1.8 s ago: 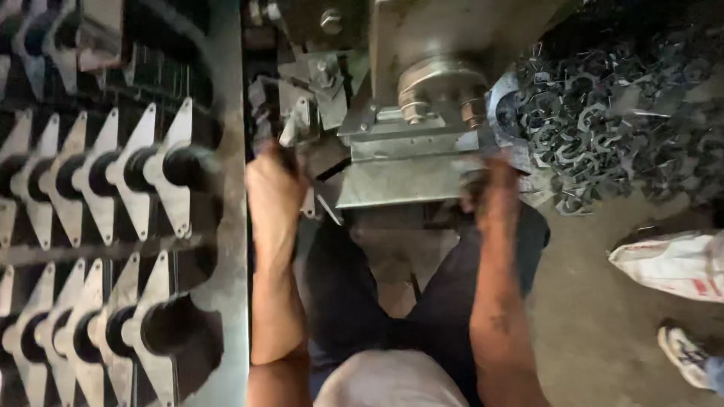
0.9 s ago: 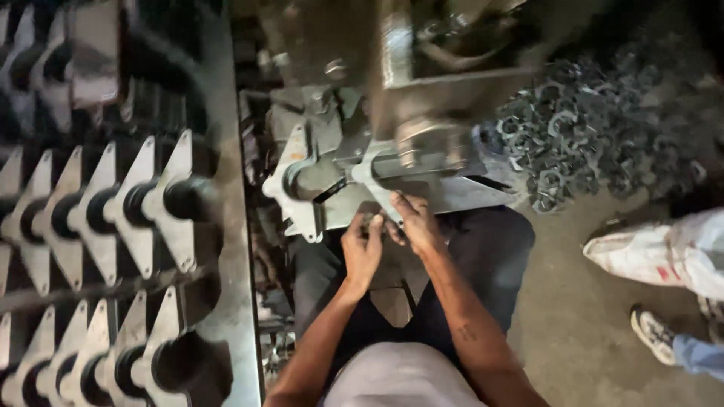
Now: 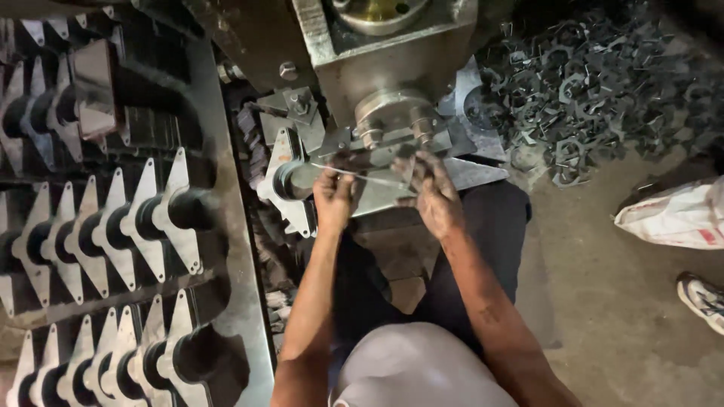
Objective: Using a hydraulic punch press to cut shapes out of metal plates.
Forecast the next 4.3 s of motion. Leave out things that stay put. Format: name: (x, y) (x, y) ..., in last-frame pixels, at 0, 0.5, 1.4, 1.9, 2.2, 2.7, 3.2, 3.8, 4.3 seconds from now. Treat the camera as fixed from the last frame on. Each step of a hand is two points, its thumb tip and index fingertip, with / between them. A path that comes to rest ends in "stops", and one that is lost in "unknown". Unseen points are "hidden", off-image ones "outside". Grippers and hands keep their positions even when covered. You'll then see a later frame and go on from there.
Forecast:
metal plate with semicircular notch: (364, 176) (411, 164) (404, 168) (419, 154) (394, 144) (393, 140) (395, 140) (433, 198) hidden
left hand: (352, 175)/(351, 174) (381, 180)/(389, 175) (397, 200)/(390, 197) (402, 164)/(411, 143) (380, 180)/(358, 163) (367, 171)/(358, 175) (366, 169)/(356, 174) (270, 190)/(249, 201) (265, 185)/(250, 196)
right hand: (431, 181)/(417, 156) (404, 189)/(395, 183) (405, 174)/(407, 148) (422, 168)/(433, 145) (420, 165)/(421, 149) (421, 156)/(422, 142) (419, 154)/(424, 148) (449, 165)/(455, 155) (429, 165)/(416, 176)

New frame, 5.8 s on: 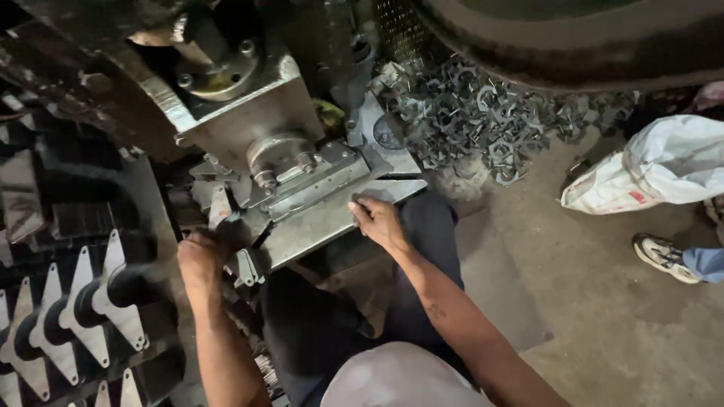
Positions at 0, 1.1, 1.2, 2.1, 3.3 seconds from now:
metal plate with semicircular notch: (225, 240) (229, 244) (226, 243) (281, 208) (267, 208)
left hand: (220, 235)/(212, 242) (228, 237)/(216, 251) (216, 243)/(213, 245) (279, 218)/(290, 228) (258, 216)/(252, 202)
right hand: (349, 206)/(349, 207) (354, 205)/(356, 213) (355, 207)/(356, 214) (309, 213)/(304, 222) (313, 210)/(303, 228)

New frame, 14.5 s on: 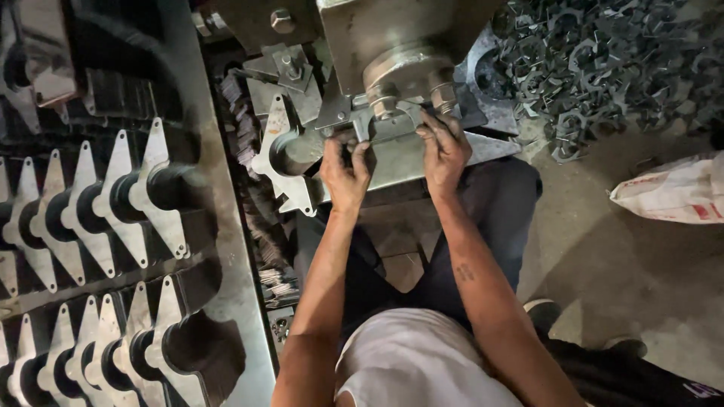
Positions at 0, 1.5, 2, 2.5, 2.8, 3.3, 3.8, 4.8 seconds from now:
metal plate with semicircular notch: (387, 110) (416, 165) hidden hidden hidden hidden hidden hidden
metal plate with semicircular notch: (269, 161) (269, 161) (265, 163) (262, 164) (346, 151) (355, 133) (351, 136) (334, 133)
left hand: (361, 142)/(352, 137) (269, 145)/(240, 148) unknown
right hand: (425, 126)/(424, 112) (435, 143)/(440, 128) (433, 132)/(428, 135) (406, 153)/(406, 145) (401, 171)/(389, 175) (383, 152)/(376, 163) (372, 151)/(363, 172) (341, 154)/(338, 174)

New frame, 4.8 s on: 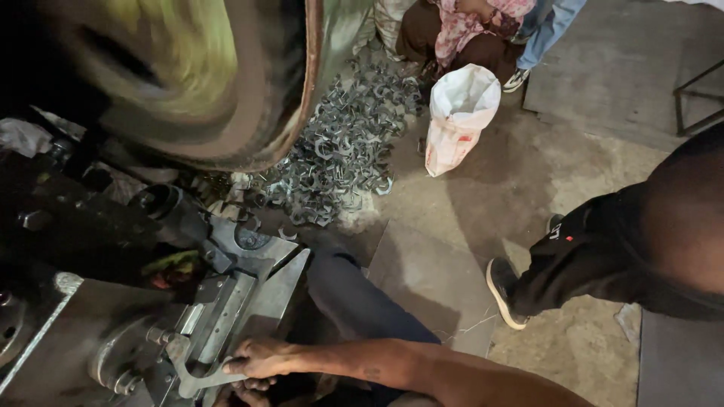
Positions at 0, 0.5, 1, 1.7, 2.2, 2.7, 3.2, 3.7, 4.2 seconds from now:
metal plate with semicircular notch: (190, 376) (189, 380) (195, 382) (193, 392) (197, 388) (202, 386) (205, 385) (205, 381) (225, 360)
right hand: (224, 371)/(238, 383) (224, 374)/(238, 388) (230, 374)/(245, 388) (228, 382)/(244, 397) (231, 380)/(246, 393) (236, 379)/(248, 393) (238, 377)/(252, 390) (240, 369)/(252, 380) (253, 350)/(264, 364)

